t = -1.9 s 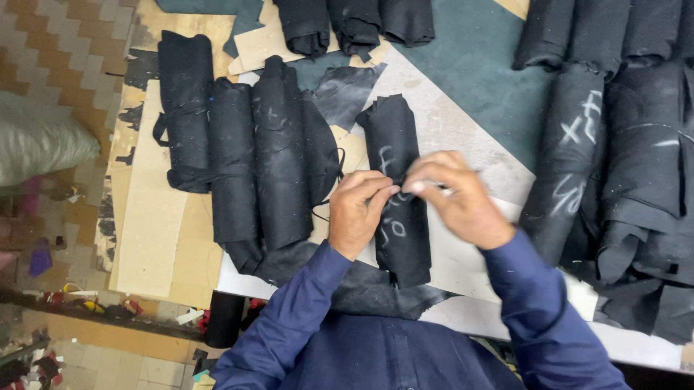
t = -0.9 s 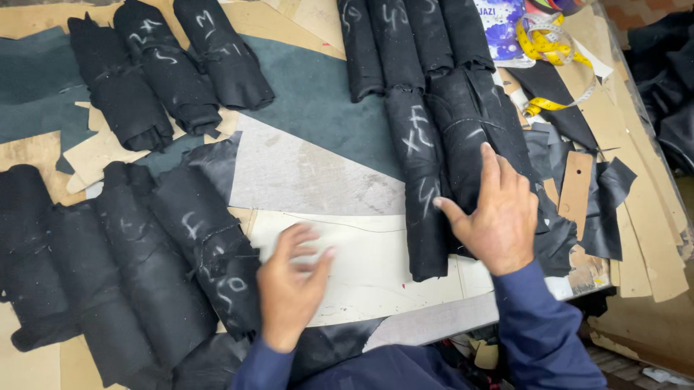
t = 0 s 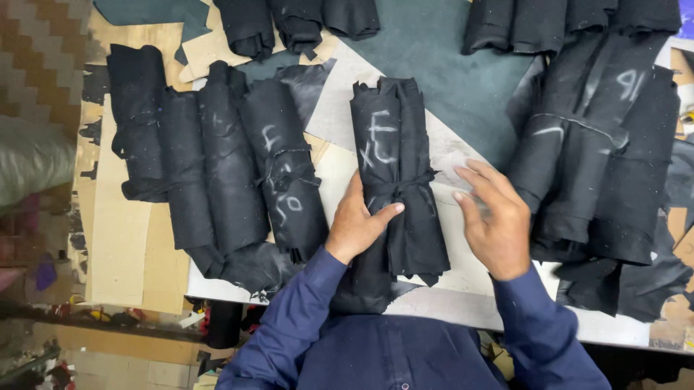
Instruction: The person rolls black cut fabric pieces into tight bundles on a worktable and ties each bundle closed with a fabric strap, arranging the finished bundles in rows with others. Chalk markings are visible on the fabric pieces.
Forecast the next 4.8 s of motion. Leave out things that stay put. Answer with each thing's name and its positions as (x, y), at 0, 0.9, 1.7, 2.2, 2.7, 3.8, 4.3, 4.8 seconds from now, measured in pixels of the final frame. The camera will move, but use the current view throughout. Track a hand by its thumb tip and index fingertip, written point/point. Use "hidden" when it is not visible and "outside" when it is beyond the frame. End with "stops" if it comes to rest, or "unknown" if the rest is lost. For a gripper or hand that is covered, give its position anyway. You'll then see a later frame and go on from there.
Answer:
long black fabric roll marked F 2X: (375, 186) (365, 183) (370, 181) (363, 179) (362, 188) (318, 159) (691, 66) (671, 14)
tied black fabric roll: (414, 179) (406, 175) (411, 170) (401, 172) (404, 166) (436, 114) stops
black fabric strap: (397, 185) (406, 182) (408, 182) (380, 190) (300, 218) hidden (391, 164) (391, 164)
left hand: (400, 205)/(368, 162) (401, 187)/(401, 179) (405, 191)/(406, 180) (382, 183)/(367, 188) (280, 212)/(295, 208) (357, 257)/(363, 167) (480, 216)/(446, 97) (373, 231)/(369, 190)
right hand: (464, 193)/(466, 171) (423, 182)/(419, 170) (419, 174)/(429, 172) (406, 213)/(427, 150) (395, 226)/(389, 197) (411, 316)/(443, 162) (643, 76)/outside outside

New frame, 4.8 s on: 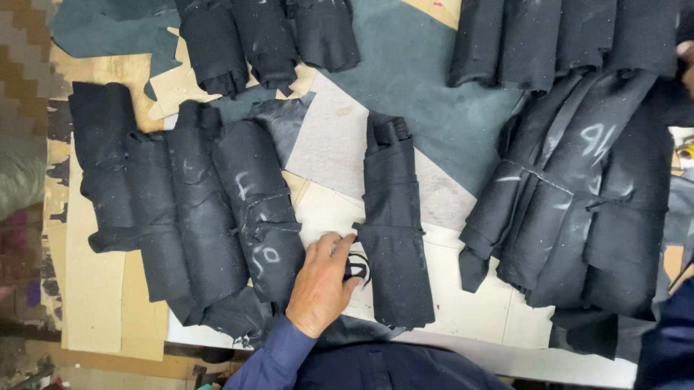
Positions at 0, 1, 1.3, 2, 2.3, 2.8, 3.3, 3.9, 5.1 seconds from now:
long black fabric roll marked F 2X: (667, 65) outside stops
tied black fabric roll: (395, 222) (312, 219) (309, 202) stops
long black fabric roll marked F L 46: (564, 179) (564, 179) (567, 191) (458, 224) (458, 223) (460, 219) (463, 225) (457, 219) (364, 232)
short black fabric roll marked L 46: (505, 182) (505, 182) (513, 182) (495, 222) (495, 230) (497, 228) (501, 231) (495, 224) (512, 218)
black fabric strap: (536, 174) (536, 174) (536, 174) (466, 207) (475, 210) (471, 212) (450, 225) (474, 229) (454, 218)
left hand: (354, 281)/(349, 237) (315, 247)/(294, 210) (485, 242)/(472, 188) (445, 235)/(443, 204) (452, 236)/(438, 190) (460, 225)/(456, 219) (428, 242)/(416, 220) (453, 237)/(455, 197) (349, 243)/(387, 210)
right hand: (639, 23)/outside (464, 241)/(539, 213) (493, 224)/(592, 194) (419, 308)/(448, 261) (516, 229)/(516, 211) (491, 203)/(491, 194) (482, 230)/(497, 216) (474, 241)/(500, 237) (420, 293)/(445, 222)

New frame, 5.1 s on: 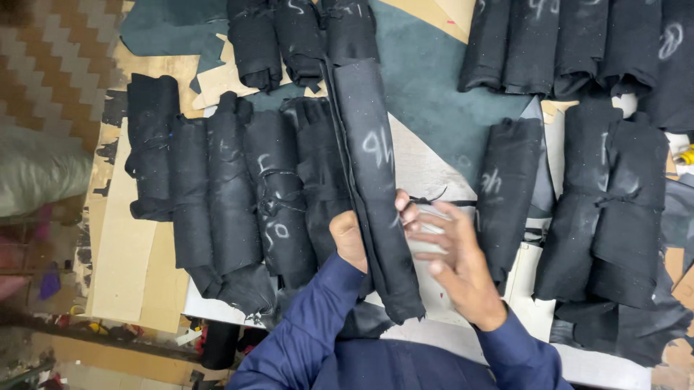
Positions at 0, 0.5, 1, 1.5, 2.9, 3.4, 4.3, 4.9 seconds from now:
long black fabric roll marked F L 46: (374, 190) (392, 170) (646, 57) hidden outside stops
short black fabric roll marked L 46: (504, 200) (504, 200) (504, 200) (504, 200) (388, 203) (384, 193) stops
long black fabric roll marked F XL: (575, 200) (575, 200) (575, 200) (575, 200) (601, 209) (470, 241) (452, 237) (455, 240)
black fabric roll with ragged ends: (631, 208) (631, 208) (631, 208) (631, 208) (643, 219) (499, 241) (487, 239) (487, 237)
black fabric strap: (602, 198) (602, 198) (602, 198) (602, 198) (618, 204) (565, 216) (478, 237) (482, 235)
left hand: (360, 212)/(395, 184) (370, 186)/(390, 177) (399, 203)/(394, 186) (404, 212)/(396, 195) (425, 245)/(415, 209) (491, 244)/(508, 225) (471, 235)/(481, 200) (472, 241)/(486, 211)
right hand: (421, 259)/(446, 199) (387, 266)/(443, 202) (578, 104)/(668, 55) unknown

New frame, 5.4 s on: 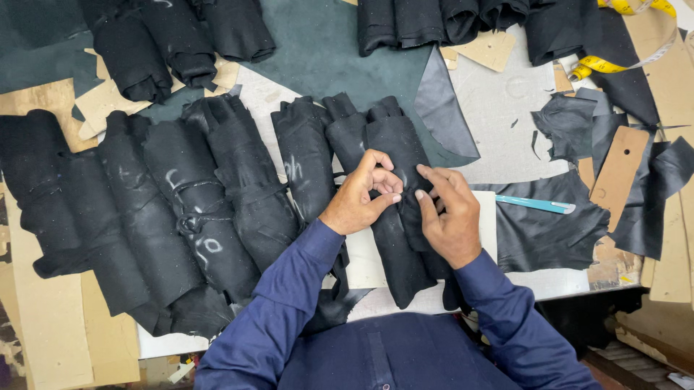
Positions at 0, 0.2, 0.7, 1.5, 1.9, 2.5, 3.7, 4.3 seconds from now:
long black fabric roll marked F XL: (375, 200) (376, 200) (377, 199) (376, 201) (376, 200) (377, 202) (373, 207) (243, 211)
black fabric roll with ragged ends: (412, 193) (413, 192) (415, 190) (414, 193) (414, 193) (413, 194) (428, 202) (421, 204)
black fabric strap: (404, 195) (407, 195) (406, 196) (413, 207) (414, 202) (398, 197) (379, 203) (379, 203)
left hand: (398, 196)/(390, 170) (402, 197)/(390, 174) (404, 203)/(393, 169) (406, 207)/(390, 189) (412, 211)/(410, 193) (377, 167)/(383, 164) (397, 230)/(337, 177) (235, 273)/(235, 205)
right hand: (421, 196)/(421, 173) (419, 192)/(417, 185) (415, 198)/(415, 188) (426, 208)/(426, 202) (429, 202)/(431, 197) (421, 207)/(425, 205) (418, 212)/(443, 159) (405, 212)/(442, 158)

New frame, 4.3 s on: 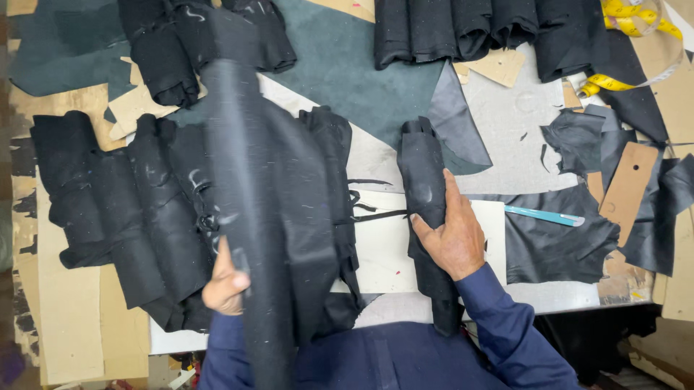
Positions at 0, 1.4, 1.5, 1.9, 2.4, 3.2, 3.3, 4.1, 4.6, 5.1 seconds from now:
black fabric roll with ragged ends: (429, 211) (425, 197) (425, 197) (431, 209) (436, 217) (393, 217) (396, 217) stops
black fabric strap: (382, 214) (382, 214) (382, 214) (394, 214) (400, 210) (409, 208) stops
left hand: (250, 269)/(253, 206) (353, 237)/(336, 210) (333, 233)/(321, 210) (374, 220)/(372, 208) (384, 197)/(388, 194) (388, 236)/(376, 192) (387, 227)/(384, 187) (411, 201)/(417, 202) (412, 196)/(426, 188) (395, 207)/(399, 199)

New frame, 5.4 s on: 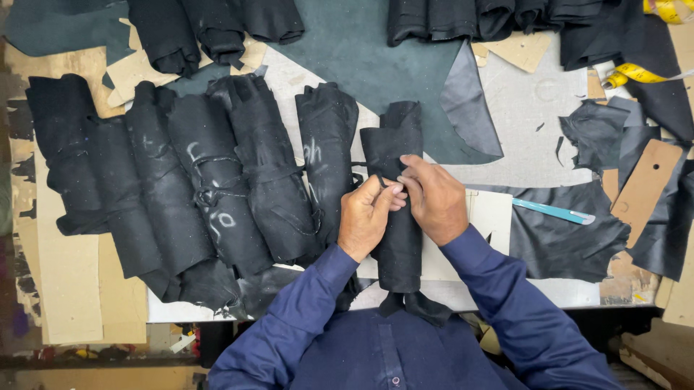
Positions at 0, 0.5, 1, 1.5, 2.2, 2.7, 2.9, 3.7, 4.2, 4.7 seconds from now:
black fabric roll with ragged ends: (397, 198) (402, 203) (405, 203) (406, 201) (407, 200) (404, 200) (406, 201) (400, 204) (405, 206) (367, 173)
black fabric strap: (395, 186) (406, 194) (406, 197) (416, 208) (424, 195) (423, 201) (422, 201) (421, 205) (402, 197) (393, 177)
left hand: (398, 185)/(400, 187) (400, 186)/(402, 183) (402, 183)/(399, 184) (412, 194)/(409, 174) (414, 198)/(409, 128) (413, 198)/(405, 144) (410, 197)/(397, 140) (407, 205)/(405, 199) (405, 213)/(380, 184) (319, 187)/(299, 148)
right hand: (404, 178)/(408, 156) (420, 222)/(408, 197) (410, 210)/(416, 204) (427, 226)/(423, 212) (429, 183)/(435, 174) (425, 205)/(424, 198) (424, 205)/(415, 207) (435, 206)/(435, 197) (399, 244)/(433, 190) (367, 219)/(402, 160)

